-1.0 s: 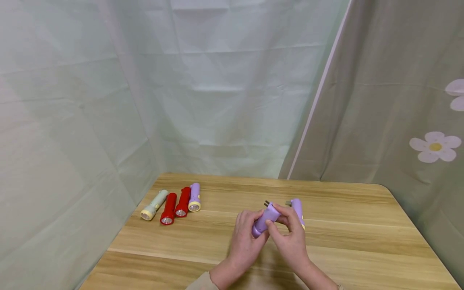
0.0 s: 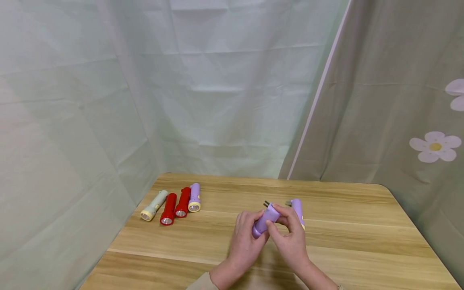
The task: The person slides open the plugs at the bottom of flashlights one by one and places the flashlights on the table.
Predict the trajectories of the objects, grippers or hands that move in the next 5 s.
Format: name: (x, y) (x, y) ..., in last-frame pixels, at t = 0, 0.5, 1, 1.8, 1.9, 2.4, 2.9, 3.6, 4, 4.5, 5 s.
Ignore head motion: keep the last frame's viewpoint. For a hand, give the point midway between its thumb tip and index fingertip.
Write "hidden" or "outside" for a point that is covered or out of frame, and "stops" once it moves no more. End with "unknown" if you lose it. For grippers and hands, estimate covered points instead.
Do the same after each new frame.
purple flashlight: (266, 220) (266, 220) (265, 220) (265, 220) (265, 220) (265, 221) (264, 219) (261, 217) (257, 212) (258, 211) (263, 208)
left hand: (260, 223) (260, 223) (260, 224) (260, 223) (260, 223) (260, 224) (258, 223) (254, 220) (251, 216) (253, 212) (256, 209)
right hand: (262, 216) (262, 216) (262, 216) (262, 214) (262, 214) (261, 214) (261, 212) (270, 209) (280, 210) (290, 211) (297, 214)

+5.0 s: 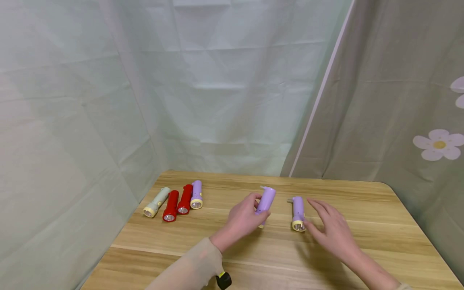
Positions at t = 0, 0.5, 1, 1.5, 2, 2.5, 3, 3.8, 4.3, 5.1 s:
purple flashlight: (265, 205) (267, 206) (271, 207) (275, 209) stops
left hand: (258, 206) (261, 207) (263, 208) (267, 209) (269, 209) (270, 209) (270, 210) (269, 206) (265, 197) (242, 202)
right hand: (299, 211) (301, 217) (301, 221) stops

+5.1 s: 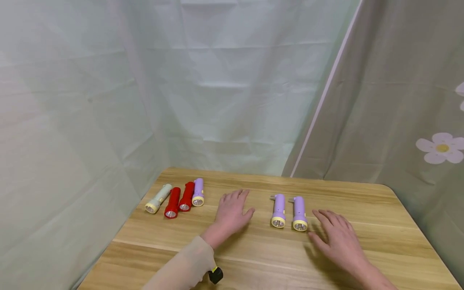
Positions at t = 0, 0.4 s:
left hand: (243, 200) (217, 196)
right hand: (304, 223) (291, 218)

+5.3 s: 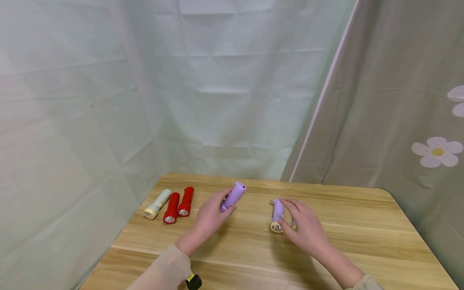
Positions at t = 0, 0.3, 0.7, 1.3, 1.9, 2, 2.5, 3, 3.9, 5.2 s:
purple flashlight: (233, 197) (240, 202) (251, 208) (260, 212) (266, 214) (266, 214) (270, 213) (272, 214) stops
left hand: (226, 198) (234, 203) (245, 209) (255, 213) (261, 215) (261, 215) (263, 214) (263, 215) stops

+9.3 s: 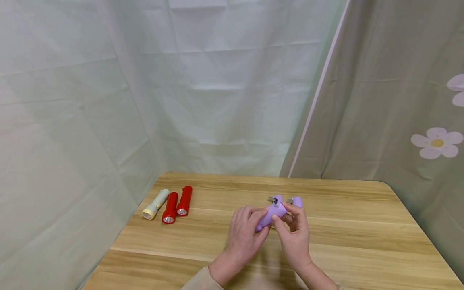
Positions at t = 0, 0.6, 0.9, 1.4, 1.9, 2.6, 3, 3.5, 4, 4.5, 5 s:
purple flashlight: (270, 217) (270, 217) (270, 217) (270, 218) (270, 218) (269, 217) (269, 217) (269, 217) (269, 217) (264, 213) (259, 211)
left hand: (262, 218) (262, 219) (261, 219) (261, 219) (261, 219) (261, 219) (261, 219) (261, 219) (260, 219) (255, 216) (249, 213)

